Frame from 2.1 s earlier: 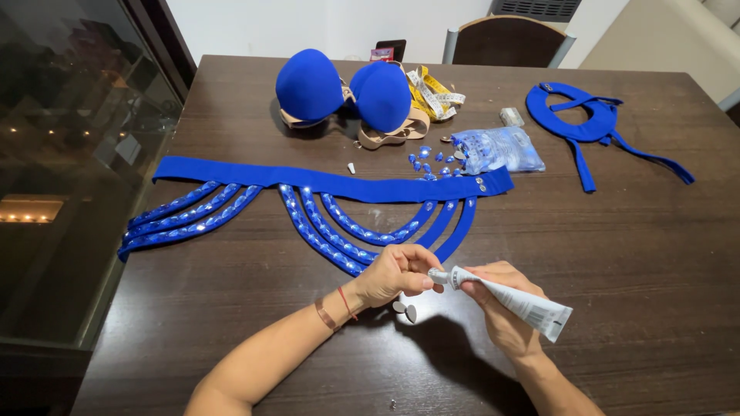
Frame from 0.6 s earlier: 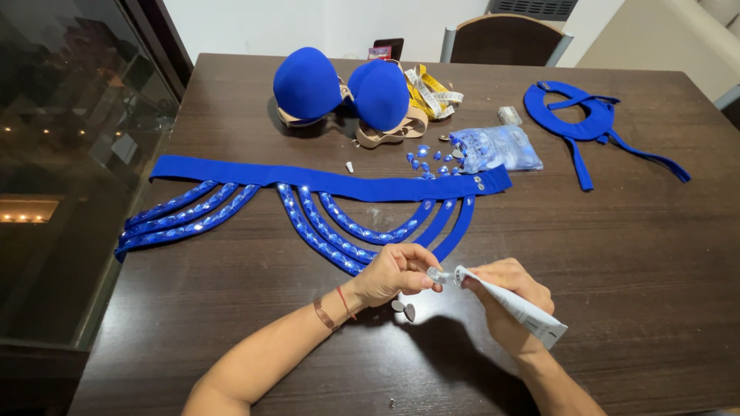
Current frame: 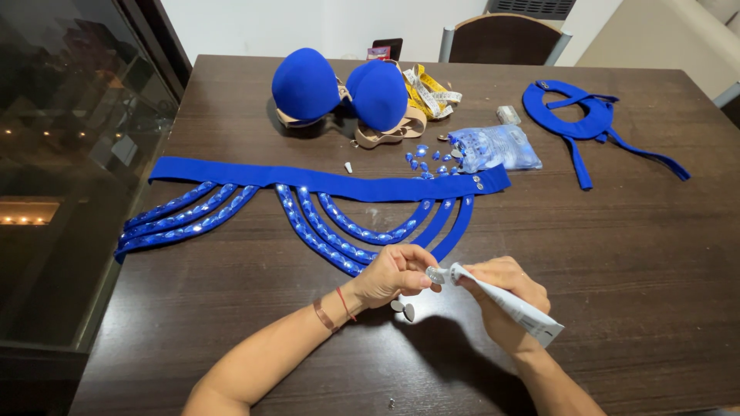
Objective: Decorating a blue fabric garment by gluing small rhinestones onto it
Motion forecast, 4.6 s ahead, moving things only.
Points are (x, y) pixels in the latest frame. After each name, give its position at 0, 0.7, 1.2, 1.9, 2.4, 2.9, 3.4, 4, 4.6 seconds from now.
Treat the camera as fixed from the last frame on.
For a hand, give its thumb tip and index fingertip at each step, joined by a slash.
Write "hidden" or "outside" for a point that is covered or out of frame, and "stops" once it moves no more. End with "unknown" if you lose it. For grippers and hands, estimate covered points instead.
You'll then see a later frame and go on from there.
glue tube: (511, 303) (511, 307) (542, 293) (509, 269) (495, 262) stops
blue silver-backed rhinestone: (435, 274) (430, 271) (430, 270) (441, 308) (432, 319) (431, 299) (430, 282) (422, 217) (421, 218)
left hand: (431, 283)/(437, 271) (428, 280)/(433, 267) (427, 278)/(433, 266) (430, 307)/(440, 314) (437, 329)/(436, 323) (424, 328)/(412, 333) (414, 290)/(428, 287) (381, 248)/(378, 248) (382, 249)/(378, 248)
right hand: (462, 282)/(469, 281) (466, 287)/(470, 285) (497, 285)/(508, 272) (495, 262)/(513, 231) (443, 341)/(435, 319) (439, 341)/(433, 328) (437, 296)/(437, 274) (422, 226)/(425, 215) (419, 225)/(423, 217)

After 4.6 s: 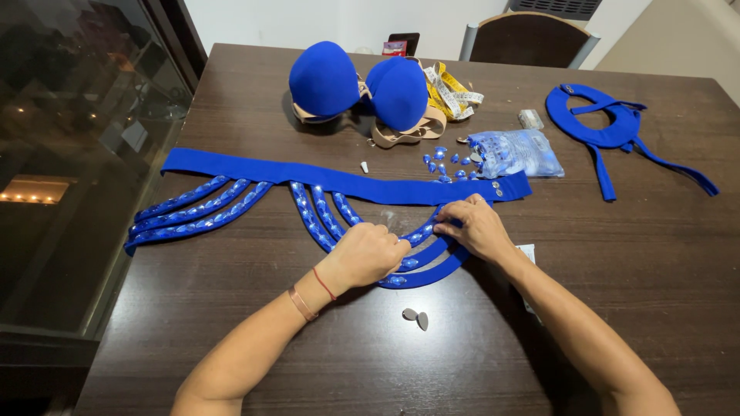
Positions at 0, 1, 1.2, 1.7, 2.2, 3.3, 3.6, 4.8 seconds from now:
glue tube: (527, 263) (527, 263) (527, 263) (527, 263) (541, 277) (630, 257) (583, 277) (575, 322)
blue silver-backed rhinestone: hidden hidden hidden hidden hidden (496, 168) (472, 276) (436, 276)
left hand: (398, 252)/(395, 251) (398, 250)/(392, 249) (399, 248)/(392, 249) (396, 243)/(389, 245) (458, 176)/(453, 167) (491, 179)/(501, 171) (474, 295)/(474, 280) (437, 287)/(439, 271)
right hand: (436, 228)/(440, 220) (451, 228)/(444, 218) (449, 230)/(439, 222) (466, 213)/(456, 198) (506, 303)/(540, 260) (559, 260)/(562, 255) (507, 281)/(503, 264) (493, 292)/(500, 283)

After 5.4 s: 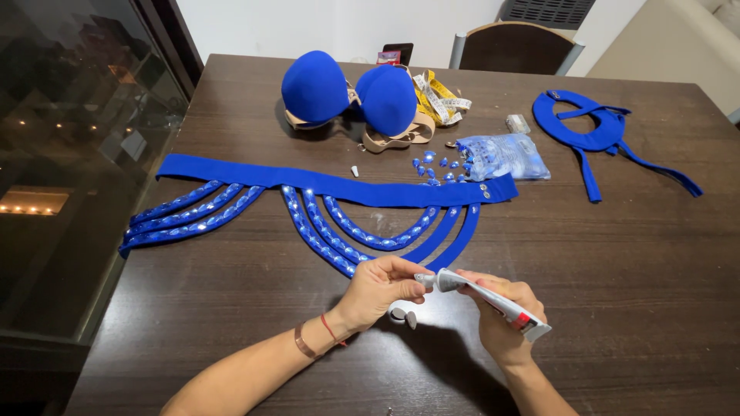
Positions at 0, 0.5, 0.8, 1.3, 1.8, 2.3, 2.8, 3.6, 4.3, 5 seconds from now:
glue tube: (495, 300) (496, 300) (495, 301) (498, 302) (500, 303) (491, 268) (493, 286) (505, 287) stops
blue silver-backed rhinestone: (423, 280) (425, 279) (424, 280) (423, 278) (423, 279) (422, 276) (422, 276) (420, 271) (431, 272) (453, 222)
left hand: (425, 290)/(427, 275) (426, 290)/(427, 276) (426, 291)/(428, 276) (425, 290)/(427, 275) (426, 291)/(428, 276) (422, 288)/(420, 272) (422, 287)/(421, 271) (424, 280)/(425, 264) (438, 281)/(434, 267) (425, 247)/(417, 235)
right hand: (471, 288)/(471, 285) (473, 287)/(473, 287) (477, 288)/(474, 287) (474, 290)/(481, 288) (479, 290)/(487, 292) (469, 275)/(466, 267) (487, 302)/(480, 269) (487, 275)/(499, 244) (437, 277)/(425, 266) (452, 233)/(456, 213)

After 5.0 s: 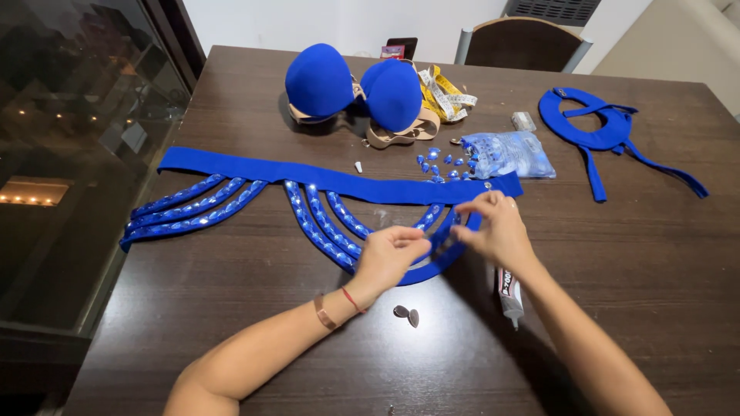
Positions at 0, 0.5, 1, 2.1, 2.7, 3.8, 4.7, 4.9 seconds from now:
blue silver-backed rhinestone: (457, 220) (436, 209) stops
left hand: (428, 245)/(421, 233) (403, 235)/(397, 219) (412, 216)/(413, 208) (431, 222)/(428, 219) (422, 209)/(425, 208) (415, 222)/(417, 225) (410, 228)/(414, 221) (396, 222)/(401, 215)
right hand: (456, 231)/(460, 211) (435, 220)/(440, 199) (434, 225)/(439, 203) (438, 217)/(433, 208) (460, 198)/(455, 186) (435, 223)/(433, 216) (440, 213)/(439, 206) (465, 209)/(466, 195)

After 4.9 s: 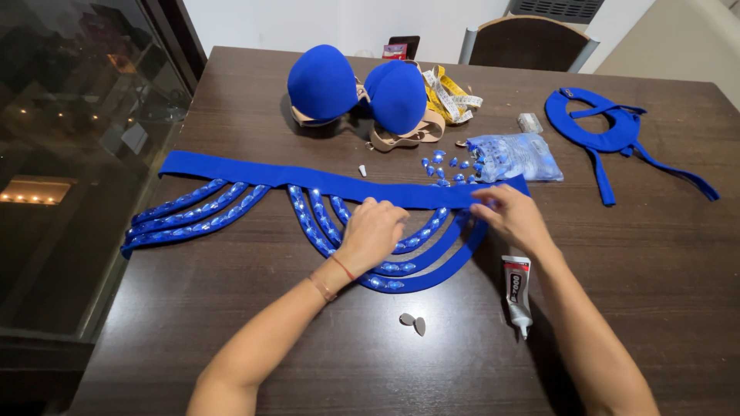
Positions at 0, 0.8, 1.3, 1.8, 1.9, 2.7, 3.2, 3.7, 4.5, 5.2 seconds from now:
glue tube: (517, 292) (529, 289) (540, 261) (541, 268) (541, 270) (479, 311) (510, 286) (506, 303) (506, 323) (513, 321)
teardrop gray-backed rhinestone: (420, 326) (420, 326) (420, 326) hidden hidden hidden (423, 286) (426, 291) (431, 296) (431, 295)
left hand: (400, 225)/(405, 218) (440, 176)/(439, 169) (469, 176)/(465, 172) (421, 328)/(417, 321) (412, 320)/(412, 325) (441, 331)/(444, 307) (423, 295)/(428, 280) (424, 297)/(429, 281) (428, 303)/(433, 287) (428, 302)/(432, 286)
right hand: (470, 212)/(472, 197) (512, 304)/(532, 255) (525, 266)/(523, 253) (522, 272)/(517, 262) (523, 272)/(517, 260) (470, 315)/(464, 315) (490, 292)/(497, 265) (497, 293)/(488, 281) (491, 310)/(481, 301) (498, 307)/(489, 298)

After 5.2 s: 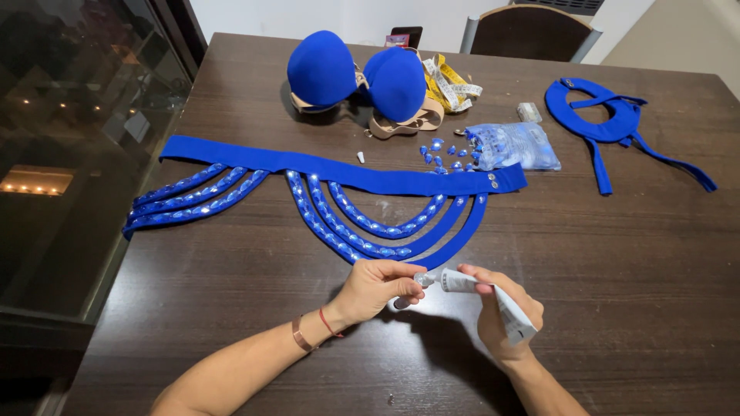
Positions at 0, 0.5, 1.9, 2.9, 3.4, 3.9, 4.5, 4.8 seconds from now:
glue tube: (495, 297) (494, 298) (518, 277) stops
teardrop gray-backed rhinestone: (422, 280) (421, 279) (428, 281) (428, 303) (420, 245) stops
left hand: (419, 285)/(424, 271) (419, 285)/(423, 269) (423, 284)/(427, 278) (423, 305)/(421, 313) (384, 286)/(374, 226) (386, 292)/(381, 234) (389, 294)/(382, 235) (390, 297)/(382, 236)
right hand: (485, 288)/(477, 280) (486, 290)/(479, 283) (452, 295)/(443, 288) (438, 305)/(437, 296) (426, 251)/(424, 238) (422, 254)/(418, 243) stops

